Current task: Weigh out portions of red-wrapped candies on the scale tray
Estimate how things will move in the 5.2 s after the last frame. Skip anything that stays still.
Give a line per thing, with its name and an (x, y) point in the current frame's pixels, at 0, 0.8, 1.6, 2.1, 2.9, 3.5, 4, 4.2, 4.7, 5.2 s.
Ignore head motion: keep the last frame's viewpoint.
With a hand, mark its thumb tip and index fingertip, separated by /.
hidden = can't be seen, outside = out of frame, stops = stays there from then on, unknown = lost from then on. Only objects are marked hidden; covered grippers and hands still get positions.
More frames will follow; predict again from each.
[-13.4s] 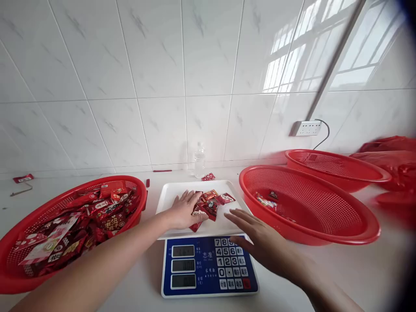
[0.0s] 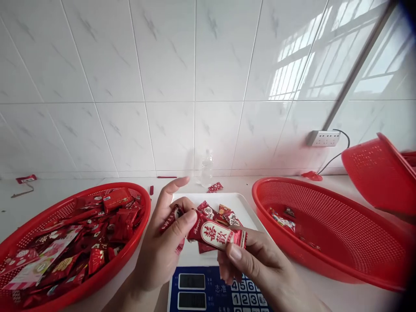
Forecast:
long red candy with white oval label: (217, 233) (212, 224) (200, 228) (210, 225) (213, 233) (207, 224) (209, 224) (212, 224) (205, 223) (203, 223)
dark red candy with pink end: (171, 222) (186, 225) (189, 228) (192, 229) (186, 229) hidden hidden hidden hidden hidden
left hand: (192, 206)/(189, 182) (209, 217)/(213, 224) (196, 208)/(200, 235) (216, 222)/(211, 239) (212, 229)/(211, 231) (215, 219)/(208, 234) (206, 213)/(212, 230) (210, 218)/(221, 230) (204, 216)/(208, 225) (220, 225)/(215, 245)
right hand: (224, 244)/(222, 272) (219, 232)/(214, 254) (207, 250)/(205, 276) (208, 237)/(216, 260) (221, 231)/(207, 270) (201, 243)/(212, 258) (214, 223)/(209, 263) (220, 215)/(208, 261) (233, 216)/(202, 258) (212, 231)/(211, 259)

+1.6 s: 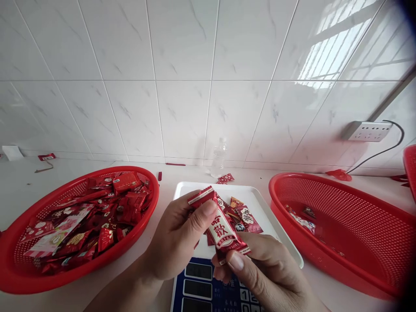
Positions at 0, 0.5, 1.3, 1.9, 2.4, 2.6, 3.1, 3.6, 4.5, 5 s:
long red candy with white oval label: (218, 226) (230, 223) (235, 234) (226, 221) (229, 223) (235, 223) (225, 221) (222, 220) (181, 191) (179, 191)
dark red candy with pink end: (205, 225) (208, 227) (202, 227) hidden hidden hidden hidden hidden (172, 206) (170, 209)
bunch of dark red wrapped candies: (243, 217) (243, 217) (243, 217) (243, 217) (243, 217) (243, 217) (243, 217) (243, 217) (223, 225) (257, 203)
left hand: (214, 202)/(218, 235) (241, 223)/(231, 241) (237, 232)/(233, 232) (240, 218)/(227, 233) (229, 210)/(233, 230) (235, 218)/(245, 232) (227, 213)/(229, 224) (248, 228)/(237, 249) (177, 169)/(185, 185) (176, 170)/(183, 184)
right hand: (228, 255)/(221, 281) (229, 239)/(235, 264) (248, 235)/(224, 275) (218, 244)/(229, 260) (237, 223)/(226, 266) (244, 213)/(228, 267) (264, 216)/(218, 260) (234, 232)/(229, 263) (225, 232)/(221, 206) (243, 202)/(242, 198)

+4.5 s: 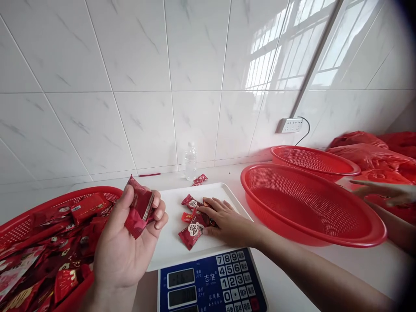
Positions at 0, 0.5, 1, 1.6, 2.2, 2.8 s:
long red candy with white oval label: (144, 205) (143, 204) (147, 206) (149, 210) (188, 209) (199, 214)
dark red candy with pink end: (135, 222) (134, 224) (139, 227) (139, 231) (175, 219) (192, 227)
bunch of dark red wrapped candies: (197, 226) (219, 198) (239, 202) (273, 207) stops
bunch of small red wrapped candies: (189, 208) (189, 208) (189, 208) (179, 218) (254, 183) (260, 198)
left hand: (138, 184)/(147, 199) (135, 186)/(144, 198) (139, 189)/(147, 198) (139, 192)/(149, 203) (193, 213)/(195, 223) (206, 231)/(200, 226)
right hand: (201, 232)/(195, 208) (213, 200)/(211, 196) unknown

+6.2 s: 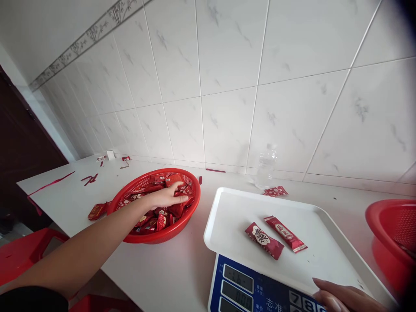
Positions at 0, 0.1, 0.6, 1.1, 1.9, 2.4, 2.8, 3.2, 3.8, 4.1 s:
handful of assorted red candies: (180, 190) (180, 190) (178, 186) (232, 201) (263, 212) (257, 194) (261, 208) (262, 217) (275, 224) (284, 235)
left hand: (188, 198)/(184, 187) (188, 206)/(187, 189) (176, 192)/(177, 184) (222, 197)/(220, 196) (259, 203)/(249, 201) (252, 183)/(247, 181) (253, 203)/(247, 200) (249, 223)/(251, 213) (261, 228)/(262, 217) (269, 237)/(273, 225)

